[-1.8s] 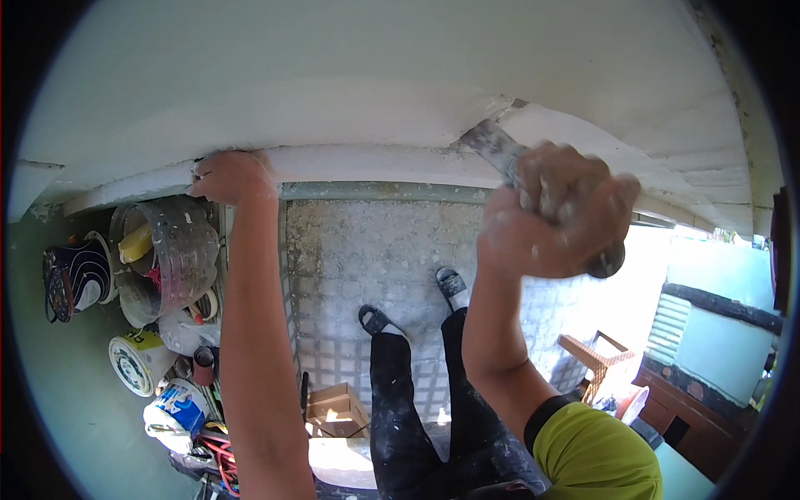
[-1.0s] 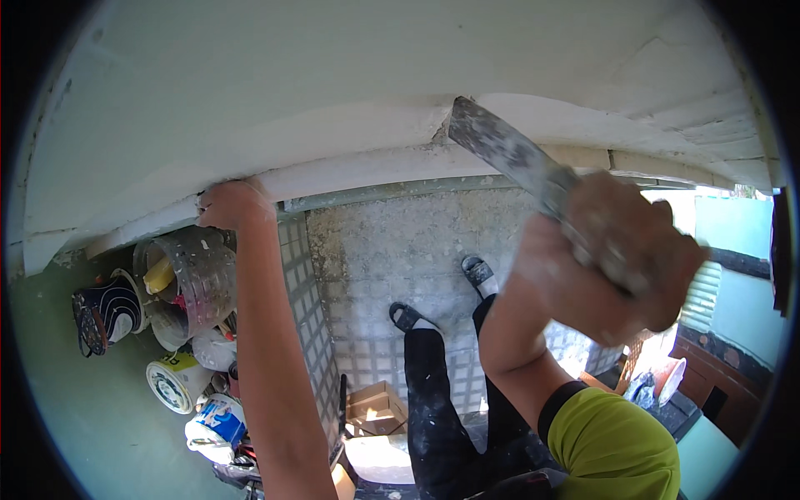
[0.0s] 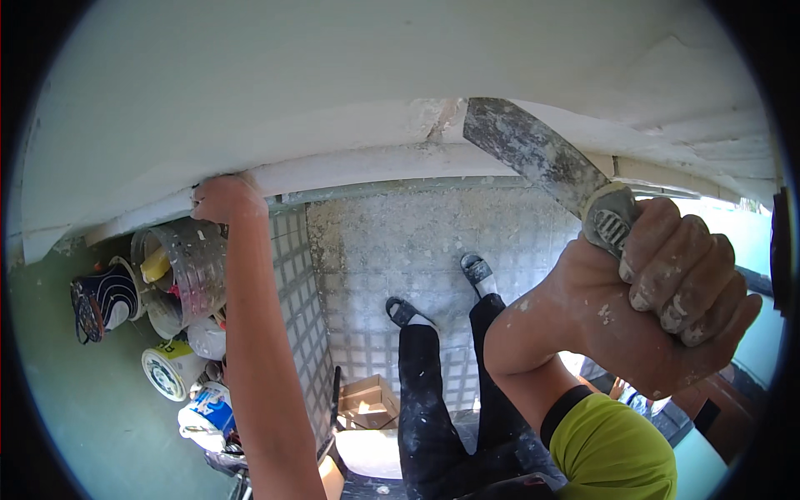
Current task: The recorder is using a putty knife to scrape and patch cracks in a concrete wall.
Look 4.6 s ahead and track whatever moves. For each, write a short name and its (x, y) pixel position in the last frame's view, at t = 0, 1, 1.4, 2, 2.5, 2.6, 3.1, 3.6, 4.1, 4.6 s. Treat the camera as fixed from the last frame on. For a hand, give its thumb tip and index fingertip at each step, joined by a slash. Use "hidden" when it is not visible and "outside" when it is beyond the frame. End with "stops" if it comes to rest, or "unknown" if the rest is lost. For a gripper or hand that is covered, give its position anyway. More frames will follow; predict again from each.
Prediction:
putty knife with dark handle: (596, 204) (519, 167) (527, 166) (561, 196) (538, 176) (568, 204) (553, 211) (509, 164) (514, 174) (530, 249)
left hand: (230, 200)/(223, 202) (223, 198)/(212, 201) (222, 203)/(208, 201) (232, 196)/(224, 200) (231, 186)/(221, 197) (220, 202)/(209, 209) (232, 192)/(220, 195) (243, 197)/(227, 199) (207, 207)/(191, 206) (239, 192)/(222, 191)
right hand: (733, 282)/(674, 324) (669, 219)/(613, 268) (684, 243)/(628, 281) (681, 274)/(623, 286) (664, 246)/(616, 278) (660, 278)/(619, 301) (688, 322)/(620, 348) (584, 213)/(560, 253) (620, 302)/(573, 291) (609, 305)/(576, 295)

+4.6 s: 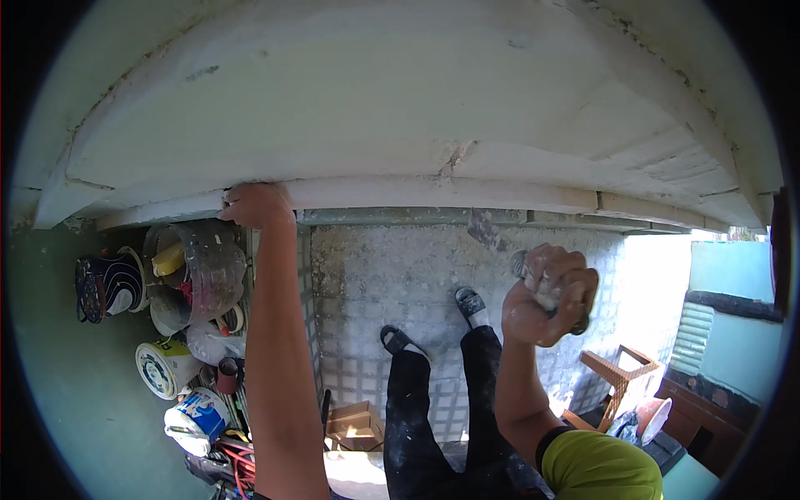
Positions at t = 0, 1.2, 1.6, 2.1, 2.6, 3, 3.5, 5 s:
putty knife with dark handle: (518, 261) (462, 295) (452, 285) (446, 244) (499, 274) (510, 285) (499, 229) (470, 247)
left hand: (258, 206)/(242, 202) (235, 202)/(227, 169) (250, 194)/(228, 166) (241, 197)/(232, 176) (236, 199)/(227, 185) (230, 183)/(225, 186) (224, 190)/(218, 191) (233, 204)/(225, 193)
right hand: (584, 304)/(557, 300) (468, 315)/(452, 288) (439, 321)/(454, 276) (445, 282)/(467, 239) (515, 320)/(524, 305) (574, 340)/(535, 339) (543, 344)/(496, 338) (483, 341)/(447, 341)

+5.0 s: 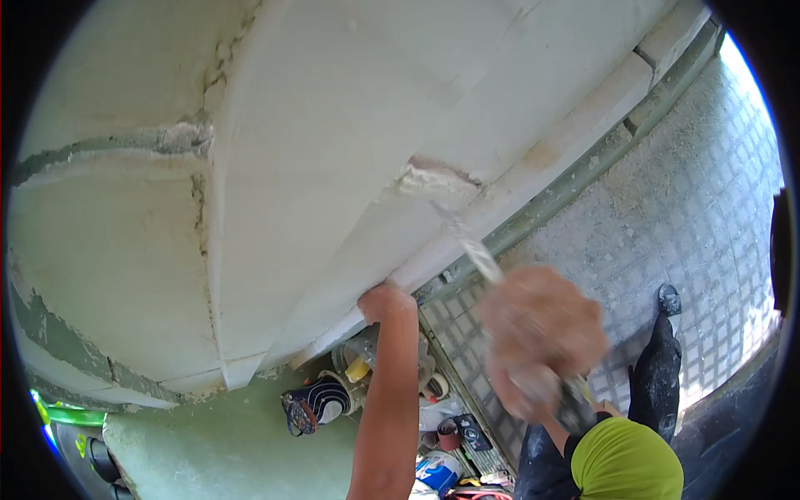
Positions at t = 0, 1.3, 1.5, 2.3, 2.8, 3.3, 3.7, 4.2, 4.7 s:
putty knife with dark handle: (491, 271) hidden (758, 318) (559, 347) (407, 435) (313, 419) (303, 398) (316, 405) (308, 420)
left hand: (391, 298)/(381, 293) (602, 405)/(609, 396) (558, 424)/(555, 412) (517, 435)/(516, 428) (527, 440)/(527, 430) (617, 428)/(622, 416) (623, 400)/(618, 393) (617, 415)/(612, 409) (608, 421)/(604, 415)

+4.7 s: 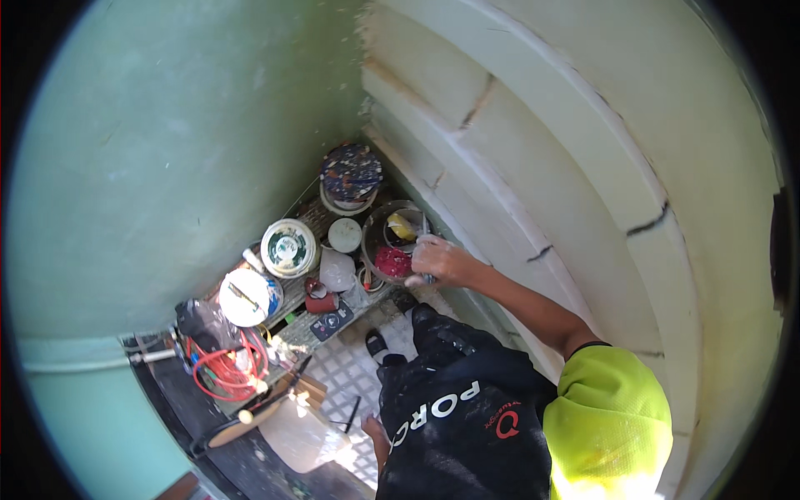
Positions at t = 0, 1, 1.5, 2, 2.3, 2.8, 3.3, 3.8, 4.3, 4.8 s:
putty knife with dark handle: (425, 256) (586, 339) (574, 310) (567, 295) (569, 287) (577, 291) (565, 283) (561, 286) (545, 267) (539, 254)
left hand: (370, 413)/(369, 407) (346, 326)/(349, 319) (389, 378)/(388, 371) (403, 416)/(400, 407) (386, 432)/(386, 427) (370, 423)/(369, 417) (378, 401)/(376, 394) (363, 441)/(362, 431) (395, 403)/(396, 395) (468, 418)/(470, 404)
right hand: (408, 283)/(419, 271) (585, 353)/(592, 337) (576, 330)/(576, 314) (569, 313)/(565, 296) (576, 299)/(568, 286) (584, 305)/(578, 290) (566, 301)/(562, 283) (559, 307)/(550, 286) (544, 286)/(536, 264) (546, 270)/(535, 262)

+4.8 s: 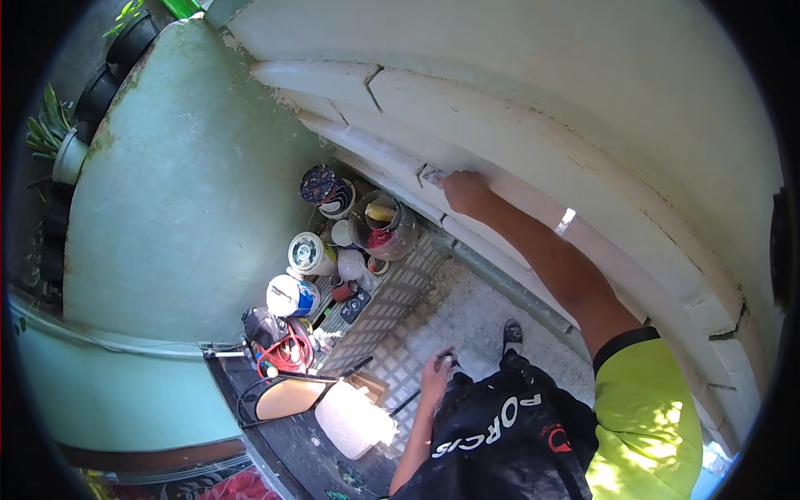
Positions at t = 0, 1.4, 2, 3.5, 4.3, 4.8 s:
putty knife with dark handle: (439, 179) (478, 203) (517, 236) (579, 288) (600, 290) (649, 346)
left hand: (448, 364)/(450, 350) (423, 357)/(409, 338) (474, 327)/(474, 307) (504, 223)/(462, 223) (510, 210)/(464, 214) (499, 207)/(462, 212)
right hand: (451, 190)/(444, 188) (479, 219)/(471, 200) (522, 253)/(511, 234) (583, 309)/(575, 283) (600, 308)/(594, 280) (651, 368)/(648, 341)

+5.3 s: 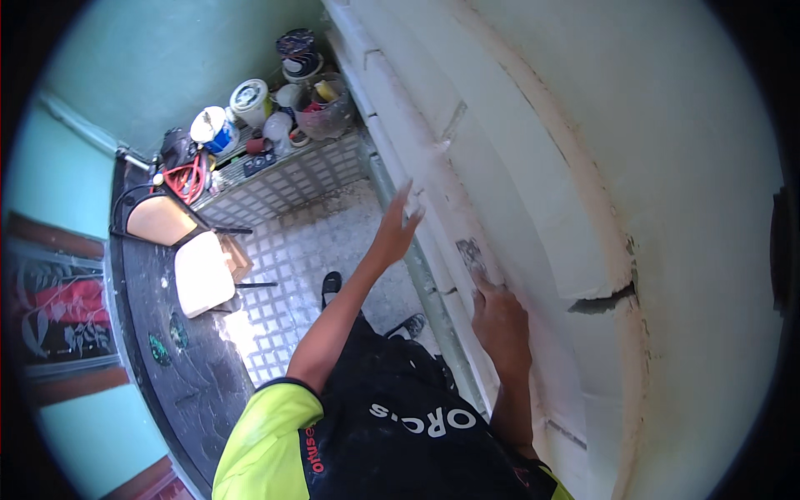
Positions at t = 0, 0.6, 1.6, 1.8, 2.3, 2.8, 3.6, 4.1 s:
putty knife with dark handle: (476, 269) (462, 230) (453, 216) (442, 188) (452, 222) (474, 380) (503, 334) (507, 333)
left hand: (419, 215)/(407, 182) (365, 280)/(372, 262) (410, 169)/(436, 147) (407, 164)/(428, 140) (407, 161)/(423, 133) (453, 352)/(490, 336) (407, 279)/(415, 259) (375, 344)/(389, 326)
right hand: (479, 297)/(478, 276) (461, 259)/(460, 237) (447, 238)/(452, 220) (438, 215)/(446, 197) (442, 244)/(452, 227) (467, 402)/(479, 381) (501, 355)/(506, 336) (501, 352)/(508, 336)

